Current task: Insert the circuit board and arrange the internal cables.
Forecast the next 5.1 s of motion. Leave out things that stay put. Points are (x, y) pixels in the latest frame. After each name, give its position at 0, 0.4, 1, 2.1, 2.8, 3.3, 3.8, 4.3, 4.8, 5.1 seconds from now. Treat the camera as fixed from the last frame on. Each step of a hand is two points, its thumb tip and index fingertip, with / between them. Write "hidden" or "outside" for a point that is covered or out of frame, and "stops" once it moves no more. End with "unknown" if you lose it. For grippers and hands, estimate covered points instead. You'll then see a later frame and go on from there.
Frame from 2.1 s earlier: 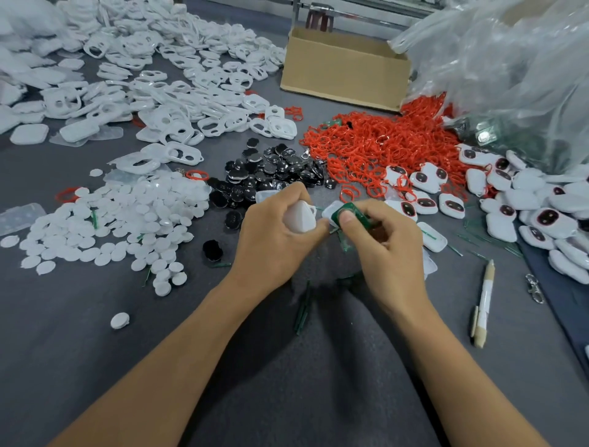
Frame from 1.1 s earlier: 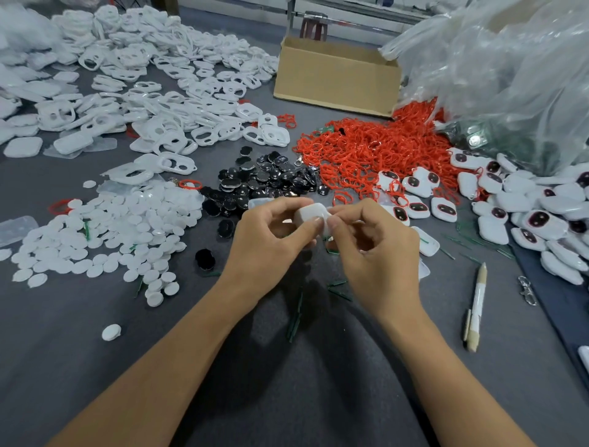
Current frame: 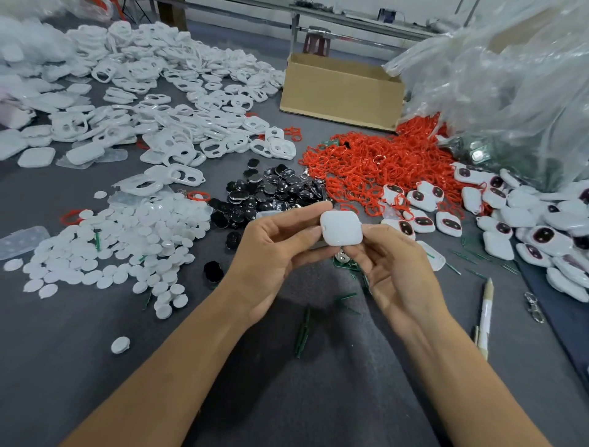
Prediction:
white plastic casing: (341, 228) (338, 231) (330, 238) (332, 246) (328, 245) (323, 239) (317, 231) (329, 227) (332, 237) (339, 233)
green circuit board: (347, 260) (347, 260) (347, 260) (347, 260) (347, 260) (347, 260) (343, 260) (347, 232) (357, 231) (367, 228)
left hand: (321, 233)/(330, 207) (317, 236)/(328, 214) (319, 247)/(324, 226) (330, 259)/(337, 227) (332, 256)/(333, 231) (328, 250)/(327, 226) (308, 245)/(311, 219) (328, 251)/(334, 210) (347, 263)/(338, 223) (364, 255)/(340, 225)
right hand: (357, 228)/(355, 228) (357, 228)/(361, 235) (354, 235)/(347, 219) (328, 260)/(330, 221) (318, 263)/(324, 218) (319, 258)/(320, 217) (348, 260)/(346, 251) (342, 231)/(338, 214) (353, 227)/(345, 213) (358, 224)/(351, 211)

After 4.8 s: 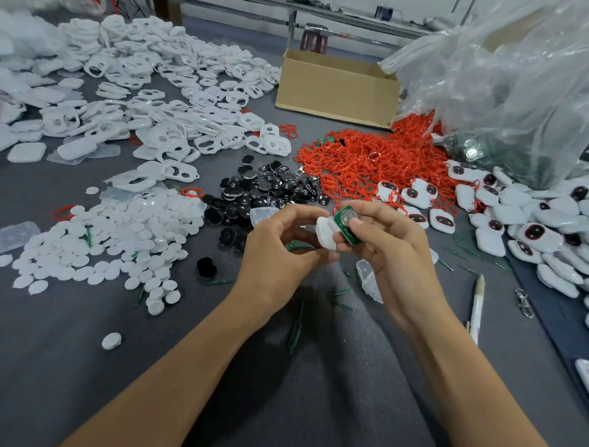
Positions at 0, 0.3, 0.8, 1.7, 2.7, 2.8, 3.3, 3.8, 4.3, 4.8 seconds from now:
white plastic casing: (326, 232) (332, 228) (328, 227) (325, 245) (332, 251) (332, 251) (324, 249) (332, 252) (324, 240) (319, 238)
green circuit board: (348, 224) (357, 221) (353, 226) (353, 244) (371, 245) (371, 245) (354, 248) (370, 246) (377, 239) (351, 264)
left hand: (340, 258)/(332, 218) (357, 250)/(334, 220) (349, 247)/(330, 213) (342, 263)/(328, 228) (353, 267)/(337, 233) (352, 266)/(337, 231) (344, 263)/(329, 224) (352, 267)/(338, 232) (340, 259)/(333, 223) (326, 242)/(333, 221)
right hand: (347, 222)/(339, 208) (351, 219)/(345, 206) (345, 218)/(337, 208) (347, 241)/(340, 233) (349, 236)/(349, 232) (349, 237)/(349, 234) (344, 242)/(343, 242) (350, 238)/(353, 238) (360, 231)/(357, 227) (345, 245)/(337, 227)

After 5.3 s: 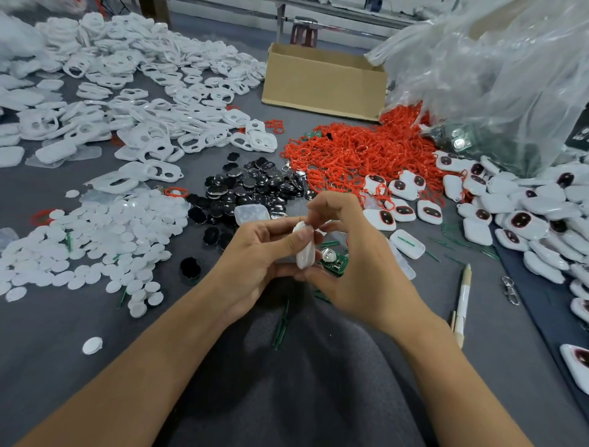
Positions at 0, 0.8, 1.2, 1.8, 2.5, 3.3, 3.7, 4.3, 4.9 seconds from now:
white plastic casing: (305, 245) (305, 237) (310, 240) (307, 244) (314, 252) (317, 252) (299, 243) (301, 249) (311, 246)
thin green strip: (433, 256) (433, 256) (433, 256) (433, 256) (433, 256) (433, 256) (433, 256) (387, 243) (320, 223)
left hand: (308, 235)/(321, 228) (323, 247)/(317, 227) (324, 244)/(320, 234) (307, 223)/(324, 229) (312, 224)/(334, 245) (315, 224)/(343, 248) (301, 216)/(321, 226) (307, 226)/(319, 230) (314, 237)/(327, 222)
right hand: (299, 267)/(309, 205) (303, 249)/(316, 198) (306, 257)/(315, 207) (289, 260)/(315, 203) (298, 264)/(316, 210) (299, 266)/(319, 215) (292, 258)/(318, 194) (445, 261)/(436, 265) (333, 222)/(325, 220)

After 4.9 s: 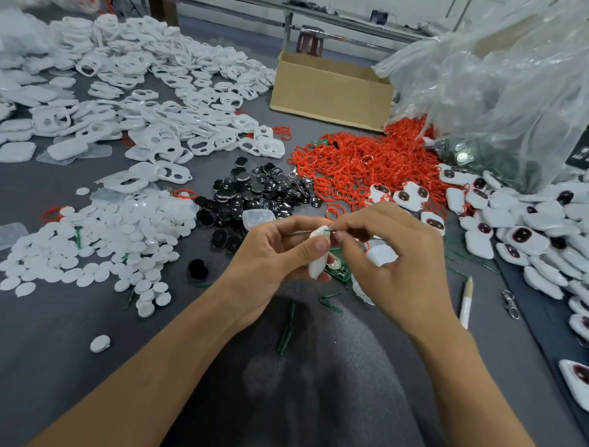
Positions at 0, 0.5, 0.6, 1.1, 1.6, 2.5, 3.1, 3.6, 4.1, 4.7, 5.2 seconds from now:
white plastic casing: (318, 253) (316, 259) (315, 261) (314, 268) (313, 275) (310, 280) (310, 272) (314, 283) (317, 272) (315, 285) (313, 278)
thin green strip: (329, 230) (330, 237) (328, 238) hidden hidden (326, 255) (326, 248) (327, 248) (329, 247) (325, 260) (325, 254)
left hand: (323, 244)/(334, 230) (325, 244)/(334, 244) (326, 248)/(334, 245) (330, 261)/(332, 250) (333, 270)/(342, 259) (328, 274)/(337, 263) (332, 268)/(336, 254) (332, 277)/(332, 265) (331, 261)/(337, 250) (327, 271)/(335, 272) (323, 267)/(332, 263)
right hand: (341, 230)/(333, 227) (348, 226)/(334, 234) (347, 227)/(333, 235) (347, 230)/(330, 236) (350, 236)/(330, 244) (341, 244)/(328, 249) (342, 239)/(331, 242) (341, 244)/(329, 250) (348, 242)/(334, 245) (345, 248)/(330, 255) (346, 247)/(332, 253)

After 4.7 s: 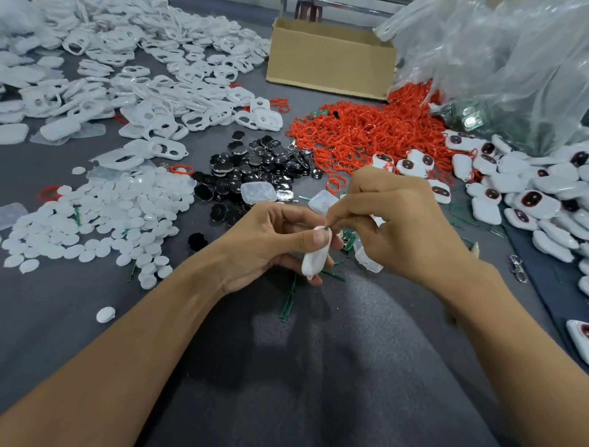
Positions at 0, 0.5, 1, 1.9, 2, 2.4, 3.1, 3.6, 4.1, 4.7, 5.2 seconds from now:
white plastic casing: (317, 253) (315, 246) (303, 221) (303, 230) (303, 233) (300, 232) (300, 236) (300, 239) (302, 243) (302, 245) (302, 235)
thin green strip: (327, 228) (325, 221) (314, 210) (307, 219) (306, 220) (303, 223) (303, 230) (307, 232) (309, 238) (310, 240) (309, 229)
left hand: (328, 237)/(337, 239) (324, 233)/(335, 231) (321, 230)/(315, 219) (299, 224)/(300, 218) (302, 227)/(300, 220) (301, 235)/(302, 218) (296, 234)/(294, 225) (300, 241)/(307, 205) (299, 243)/(310, 210) (297, 247)/(309, 213) (301, 238)/(309, 213)
right hand: (347, 215)/(331, 223) (348, 214)/(333, 220) (330, 213)/(323, 214) (318, 227)/(316, 227) (318, 225)/(312, 224) (318, 226)/(306, 227) (316, 238)/(311, 238) (326, 230)/(309, 236) (328, 235)/(311, 241) (320, 239)/(309, 246) (331, 231)/(320, 236)

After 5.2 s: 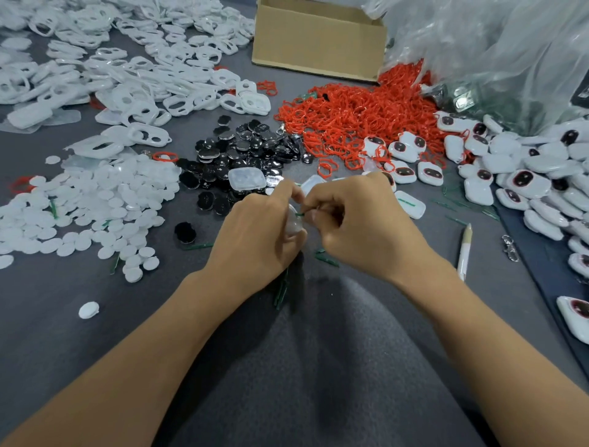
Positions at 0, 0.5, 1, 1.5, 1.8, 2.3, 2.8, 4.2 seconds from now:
white plastic casing: (294, 221) (295, 225) (295, 225) (298, 229) (300, 231) (301, 228) (299, 229) (285, 201)
thin green strip: (300, 214) hidden hidden hidden hidden hidden hidden (304, 187)
left hand: (293, 224)/(300, 198) (289, 222)/(292, 190) (299, 230)/(303, 190) (290, 221)/(289, 197) (294, 222)/(293, 194) (304, 230)/(304, 196) (302, 223)/(297, 190) (302, 199)/(284, 172)
right hand: (323, 215)/(312, 221) (316, 225)/(307, 227) (325, 219)/(311, 225) (305, 221)/(306, 219) (309, 222)/(320, 224) (326, 219)/(315, 229) (315, 219)/(306, 228) (323, 191)/(310, 188)

